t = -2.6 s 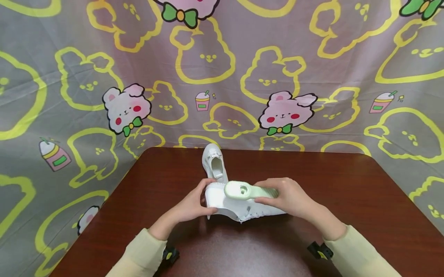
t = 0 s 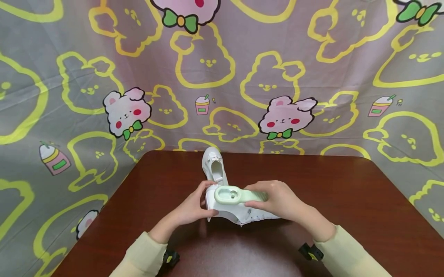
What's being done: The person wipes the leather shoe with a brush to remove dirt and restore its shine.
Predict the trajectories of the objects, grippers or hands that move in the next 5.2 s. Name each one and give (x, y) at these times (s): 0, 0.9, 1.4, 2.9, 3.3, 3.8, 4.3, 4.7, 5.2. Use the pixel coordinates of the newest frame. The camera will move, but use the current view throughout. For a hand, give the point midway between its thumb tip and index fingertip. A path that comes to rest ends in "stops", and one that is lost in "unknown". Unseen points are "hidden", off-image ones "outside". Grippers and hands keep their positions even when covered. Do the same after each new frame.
light green shoe brush: (241, 195) (240, 195) (242, 186) (225, 188) (226, 188) (225, 193) (256, 176) (274, 179) (284, 184)
right hand: (244, 200) (243, 200) (246, 191) (230, 192) (232, 193) (232, 197) (260, 181) (277, 185) (289, 189)

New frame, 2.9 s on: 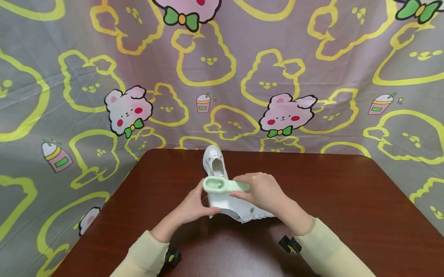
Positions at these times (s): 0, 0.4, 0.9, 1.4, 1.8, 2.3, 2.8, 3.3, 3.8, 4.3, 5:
light green shoe brush: (226, 185) (227, 186) (226, 191) (257, 173) (274, 177) (284, 182) (291, 180) (292, 180) (293, 181) (294, 181) (297, 182)
left hand: (218, 195) (218, 196) (217, 197) (218, 198) (218, 197) (217, 195) (218, 198) (219, 204) (219, 204) (222, 206) (224, 211)
right hand: (231, 190) (232, 191) (232, 195) (261, 179) (278, 182) (289, 186) (296, 185) (296, 185) (297, 186) (299, 187) (301, 187)

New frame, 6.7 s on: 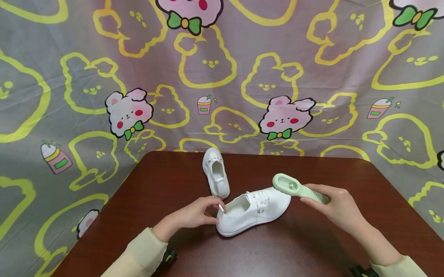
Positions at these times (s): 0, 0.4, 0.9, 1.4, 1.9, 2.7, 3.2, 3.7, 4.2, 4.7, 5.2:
white leather shoe: (254, 210) (253, 209) (256, 202) (261, 188) (265, 179) (270, 175) stops
light green shoe brush: (300, 189) (307, 190) (309, 189) (311, 188) (313, 189) (315, 187) (315, 188) (310, 188) (309, 188) (311, 189) (313, 190)
left hand: (222, 218) (224, 219) (234, 214) (247, 200) (257, 191) (267, 186) (269, 188) (246, 184) (220, 184) (221, 191) (218, 192)
right hand: (305, 195) (312, 196) (314, 194) (315, 194) (317, 194) (320, 193) (319, 193) (315, 194) (313, 194) (315, 195) (317, 195)

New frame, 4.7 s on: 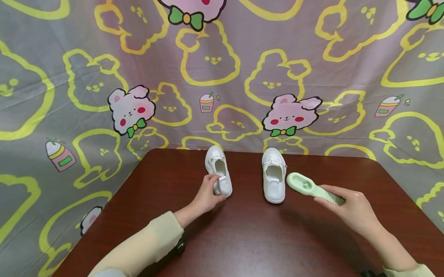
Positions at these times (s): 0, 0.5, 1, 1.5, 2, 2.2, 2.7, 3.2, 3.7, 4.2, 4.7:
white leather shoe: (219, 171) (219, 171) (219, 171) (221, 175) (227, 174) (228, 172) (242, 184) (247, 184) (269, 212) (261, 206) (259, 205)
light green shoe brush: (314, 189) (317, 190) (318, 190) (318, 188) (321, 186) (323, 184) (341, 182) (348, 180) (351, 182) (345, 182) (344, 181)
left hand: (223, 189) (220, 190) (221, 188) (220, 189) (217, 188) (214, 187) (221, 200) (226, 203) (244, 221) (230, 212) (226, 206)
right hand: (318, 195) (321, 196) (323, 196) (322, 194) (325, 192) (328, 190) (346, 188) (354, 186) (358, 187) (351, 188) (350, 187)

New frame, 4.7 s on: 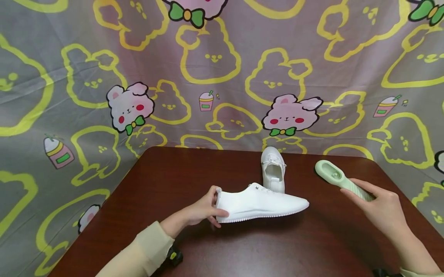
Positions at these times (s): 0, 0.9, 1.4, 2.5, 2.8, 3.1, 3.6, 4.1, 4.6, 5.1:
light green shoe brush: (343, 181) (342, 181) (341, 181) (330, 183) (311, 183) (284, 185) (251, 194) (233, 203) (244, 184) (240, 202)
left hand: (226, 205) (228, 196) (229, 198) (228, 203) (227, 202) stops
right hand: (349, 186) (348, 186) (347, 187) (334, 188) (315, 189) (289, 189) (257, 198) (239, 206) (248, 189) (247, 206)

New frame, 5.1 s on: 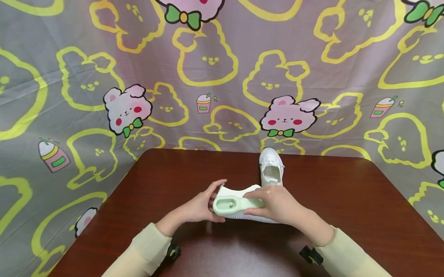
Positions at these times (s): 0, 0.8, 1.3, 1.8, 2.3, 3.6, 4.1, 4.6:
light green shoe brush: (238, 204) (247, 203) (257, 186) (254, 195) (252, 204) (266, 185) (262, 202) (272, 182)
right hand: (244, 208) (253, 206) (262, 192) (259, 198) (259, 207) (272, 190) (267, 205) (277, 188)

